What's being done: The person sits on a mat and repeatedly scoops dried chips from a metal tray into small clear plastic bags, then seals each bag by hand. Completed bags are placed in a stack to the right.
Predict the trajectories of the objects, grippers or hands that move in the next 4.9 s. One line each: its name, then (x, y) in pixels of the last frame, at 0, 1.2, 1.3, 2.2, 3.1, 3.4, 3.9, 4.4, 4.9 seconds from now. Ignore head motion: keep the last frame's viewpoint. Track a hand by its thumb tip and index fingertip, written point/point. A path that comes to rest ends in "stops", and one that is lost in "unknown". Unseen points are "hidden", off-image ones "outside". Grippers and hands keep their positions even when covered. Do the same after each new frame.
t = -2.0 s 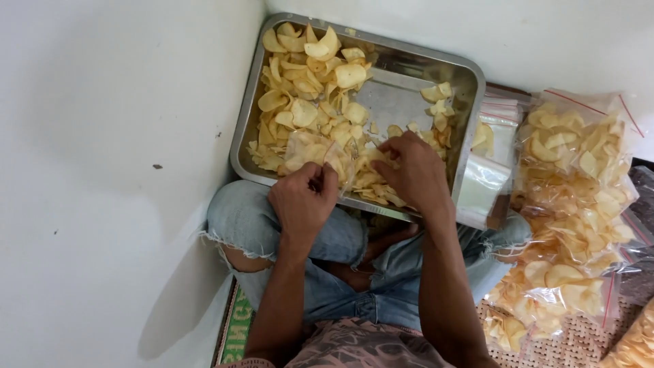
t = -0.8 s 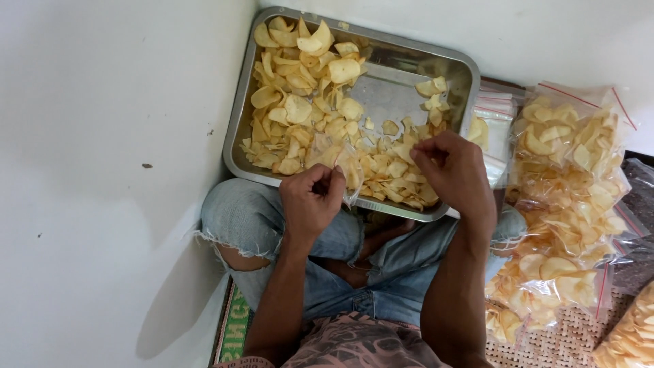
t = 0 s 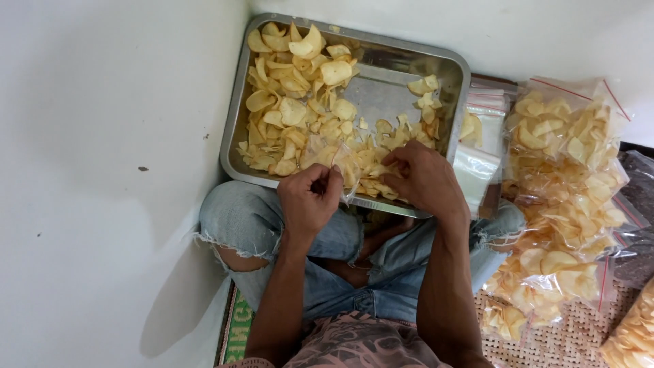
small clear zip bag of chips: (332, 164) (339, 167) (340, 167) (325, 157) (325, 160) (327, 168) (337, 187) (340, 192) (309, 174)
left hand: (332, 167)/(330, 193) (364, 177)/(359, 201) (364, 180)/(359, 202) (334, 160)/(333, 187) (333, 161)/(333, 191) (340, 174)/(341, 197) (357, 202)/(350, 209) (348, 205)/(347, 221) (328, 187)/(329, 209)
right hand: (385, 180)/(387, 167) (365, 174)/(369, 180) (365, 172)/(369, 178) (344, 164)/(339, 164) (369, 129)/(371, 127) (388, 155)/(392, 154) (401, 202)/(407, 202) (371, 200)/(378, 203) (335, 189)/(339, 191)

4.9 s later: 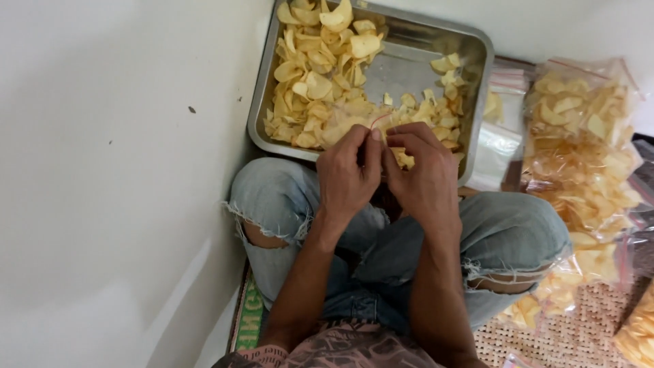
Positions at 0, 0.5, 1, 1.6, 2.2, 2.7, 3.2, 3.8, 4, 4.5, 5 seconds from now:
small clear zip bag of chips: (356, 123) (355, 125) (365, 123) (349, 118) (346, 123) (351, 120) (354, 120) (357, 125) (360, 128) (346, 126) (361, 147)
left hand: (378, 133)/(375, 160) (371, 134)/(373, 154) (376, 134)/(382, 150) (365, 125)/(366, 143) (354, 135)/(355, 154) (354, 137)/(355, 153) (358, 133)/(359, 151) (374, 137)/(373, 158) (375, 141)/(382, 165) (362, 134)/(370, 160) (371, 156)/(383, 184)
right hand: (381, 141)/(383, 144) (380, 142)/(385, 141) (392, 142)/(394, 144) (371, 136)/(371, 135) (377, 140)/(374, 135) (381, 102)/(374, 89) (394, 109)/(397, 107) (391, 143)/(393, 145) (383, 140)/(384, 138) (372, 137)/(369, 137) (385, 146)/(379, 142)

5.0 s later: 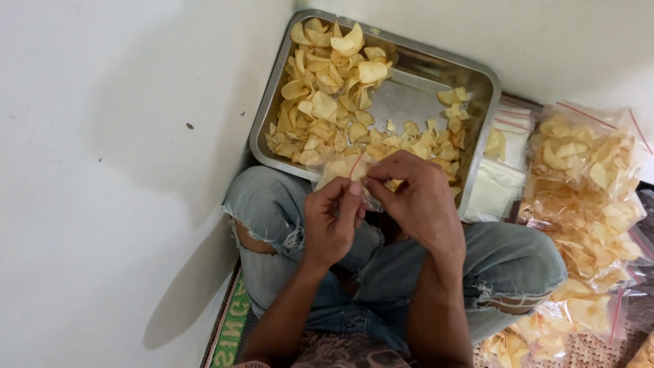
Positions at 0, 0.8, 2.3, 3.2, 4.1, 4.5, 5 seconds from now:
small clear zip bag of chips: (345, 174) (340, 158) (363, 156) (358, 153) (358, 151) stops
left hand: (353, 183)/(364, 210) (337, 160)/(349, 186) (371, 163)/(373, 186) (367, 162)/(374, 184) (368, 161)/(364, 183) (363, 155)/(360, 179) (372, 157)/(366, 181)
right hand: (368, 174)/(364, 170) (371, 75)/(379, 83) (385, 176)/(390, 179) (375, 174)/(376, 174) (377, 167)/(370, 158) (399, 141)/(399, 140) (409, 118)/(408, 119)

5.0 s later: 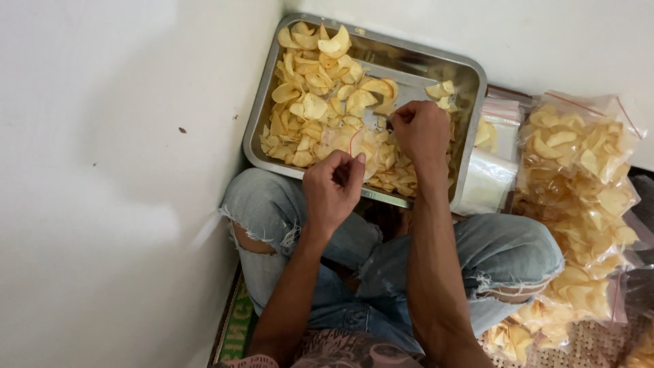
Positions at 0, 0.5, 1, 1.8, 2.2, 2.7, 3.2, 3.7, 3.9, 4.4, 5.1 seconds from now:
small clear zip bag of chips: (349, 146) (348, 147) (351, 148) (352, 154) (366, 158) (372, 165) (384, 177) (388, 190) (391, 190) (400, 193) (407, 197)
left hand: (360, 155)/(356, 179) (350, 156)/(353, 178) (356, 161)/(356, 179) (365, 169)/(373, 187) (364, 170)/(375, 183) (363, 165)/(369, 174) (385, 190)/(367, 147) (406, 211)/(383, 178) (405, 212)/(384, 179) (393, 210)/(388, 180) (401, 210)/(398, 183)
right hand: (398, 115)/(397, 116) (409, 156)/(414, 162) (410, 169)/(415, 169) (380, 169)/(379, 174) (381, 177)/(370, 173) (378, 203)/(374, 176) (414, 187)/(415, 180) (436, 187)/(413, 179) (410, 206)/(408, 182) (423, 195)/(420, 187) (411, 212)/(423, 188)

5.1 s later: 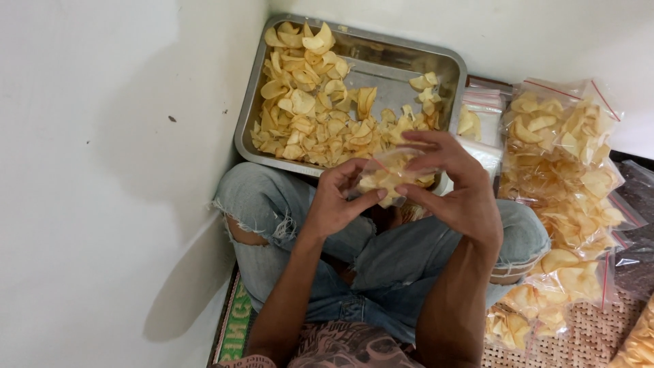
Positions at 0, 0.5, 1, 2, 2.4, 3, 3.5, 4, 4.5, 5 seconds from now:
small clear zip bag of chips: (390, 176) (391, 156) (388, 153) (369, 156) (380, 153) (387, 156) (382, 159) (387, 152) (392, 165) (389, 173)
left hand: (387, 191)/(383, 166) (379, 174)/(376, 155) (370, 166)/(366, 149) (367, 173)/(357, 154) (382, 185)/(364, 148) (378, 187)/(366, 149) (380, 190)/(365, 153) (375, 172)/(369, 159) (363, 167)/(370, 167) (370, 175)/(367, 158)
right hand: (394, 188)/(403, 164) (372, 183)/(397, 155) (374, 183)/(392, 158) (382, 198)/(394, 144) (386, 188)/(400, 149) (383, 186)/(394, 154) (376, 195)/(395, 152) (381, 185)/(399, 153) (388, 186)/(400, 161) (391, 185)/(396, 168)

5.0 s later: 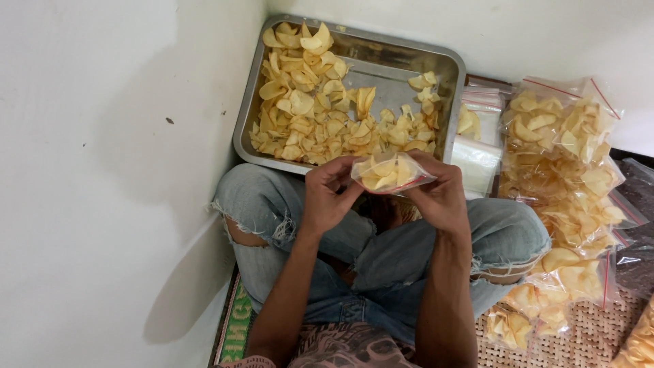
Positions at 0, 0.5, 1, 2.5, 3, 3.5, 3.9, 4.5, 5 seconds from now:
small clear zip bag of chips: (388, 173) (381, 173) (378, 175) (370, 192) (369, 193) (376, 189) (380, 197) (381, 200) (386, 200)
left hand: (369, 176)/(366, 159) (366, 175)/(364, 160) (381, 189)/(370, 155) (372, 178)/(368, 176) (382, 179)/(380, 181) (389, 213)/(381, 169) (391, 221)/(390, 184) (390, 221)/(389, 182) (398, 216)/(395, 180)
right hand: (390, 185)/(395, 168) (384, 190)/(395, 164) (388, 188)/(398, 163) (388, 182)/(390, 166) (388, 189)/(389, 186) (397, 187)/(398, 178) (406, 183)/(393, 188) (391, 203)/(384, 194) (390, 194)/(385, 183)

